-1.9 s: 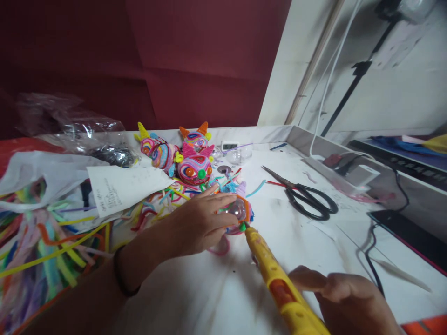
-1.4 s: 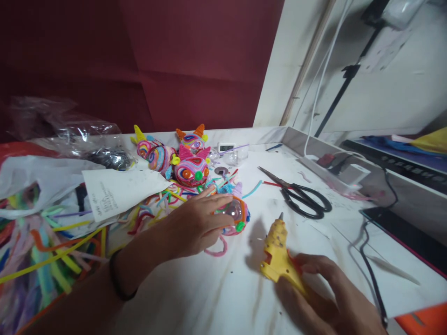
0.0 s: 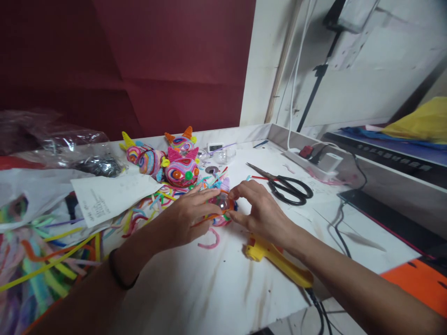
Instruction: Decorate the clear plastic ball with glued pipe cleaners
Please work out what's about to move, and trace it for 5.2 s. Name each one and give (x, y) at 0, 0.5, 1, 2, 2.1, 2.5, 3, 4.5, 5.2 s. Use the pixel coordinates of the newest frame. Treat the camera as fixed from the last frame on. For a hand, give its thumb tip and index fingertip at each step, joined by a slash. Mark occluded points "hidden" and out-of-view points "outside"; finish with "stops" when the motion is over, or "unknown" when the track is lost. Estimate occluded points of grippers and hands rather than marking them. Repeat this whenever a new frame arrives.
left hand: (210, 218)/(223, 216) (210, 218)/(224, 212) (211, 216)/(222, 212) (214, 210)/(216, 214) (214, 211)/(216, 215) (216, 212)/(218, 216) (217, 212)/(218, 216) (222, 215)/(224, 217) (223, 215)/(221, 220)
right hand: (227, 210)/(230, 204) (226, 212)/(225, 190) (224, 211)/(217, 200) stops

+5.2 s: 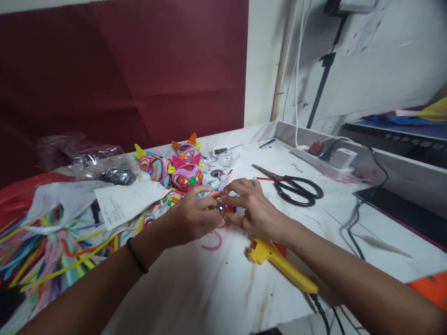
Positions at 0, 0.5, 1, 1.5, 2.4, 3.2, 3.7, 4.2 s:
left hand: (220, 218)/(219, 223) (217, 219)/(219, 222) (216, 213)/(213, 218) (214, 212)/(213, 218) (213, 227)/(218, 220) (208, 232)/(220, 224) (208, 231)/(219, 222) (204, 231)/(217, 220)
right hand: (223, 214)/(215, 206) (223, 214)/(215, 206) (222, 214)/(214, 206) (221, 215)/(214, 206) (220, 213)/(214, 207) (225, 217)/(215, 206) (237, 207)/(217, 201) (253, 203)/(238, 200)

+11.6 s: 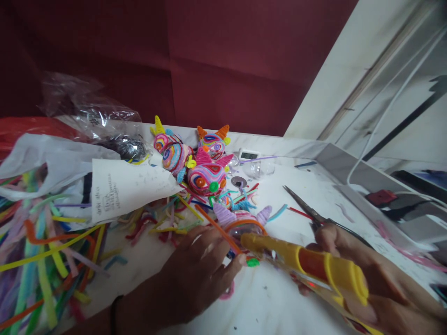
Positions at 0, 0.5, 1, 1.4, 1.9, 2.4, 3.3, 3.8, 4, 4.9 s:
orange pipe cleaner: (242, 221) (244, 221) (244, 220) (244, 221) (241, 220) (241, 221) (242, 220) (248, 217) (251, 216) (251, 214)
left hand: (225, 268)/(242, 260) (225, 261)/(241, 259) (222, 258)/(242, 258) (223, 259)/(242, 258) (223, 259)/(241, 259) (223, 262)/(239, 260) (215, 262)/(241, 258) (214, 258)/(243, 256) (214, 255)/(246, 255) (212, 251)/(241, 251)

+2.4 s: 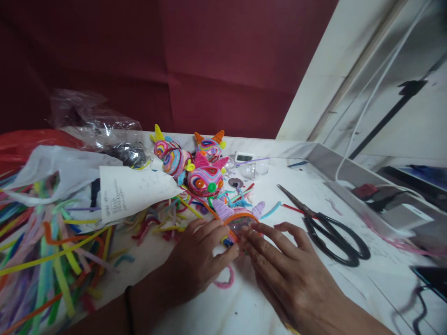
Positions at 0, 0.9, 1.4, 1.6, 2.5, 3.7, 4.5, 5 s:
orange pipe cleaner: (237, 216) (238, 215) (244, 212) (246, 211) (247, 210) (245, 211) (243, 215) (243, 216)
left hand: (223, 253)/(237, 251) (216, 254)/(239, 249) (215, 251)/(241, 246) (215, 249)/(243, 245) (213, 245)/(238, 242) (216, 248)/(239, 243) (213, 253)/(241, 250) (213, 255)/(240, 249)
right hand: (254, 260)/(241, 249) (255, 260)/(240, 248) (311, 241)/(301, 243) (340, 272)/(325, 275) (330, 214)/(319, 221) (446, 333)/(422, 326) (258, 237)/(252, 216) (249, 208)/(242, 202)

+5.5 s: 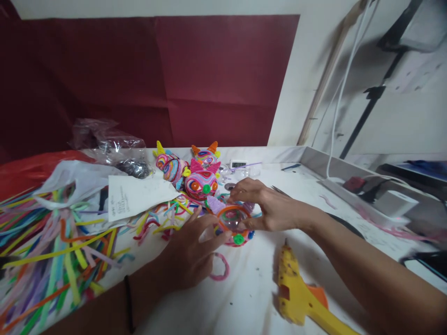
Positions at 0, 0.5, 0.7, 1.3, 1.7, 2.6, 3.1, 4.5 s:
left hand: (207, 250)/(229, 237) (209, 251)/(228, 238) (209, 253)/(229, 238) (209, 256)/(228, 239) (209, 255)/(228, 239) (211, 255)/(225, 232) (212, 230)/(216, 213) (220, 219)/(214, 229)

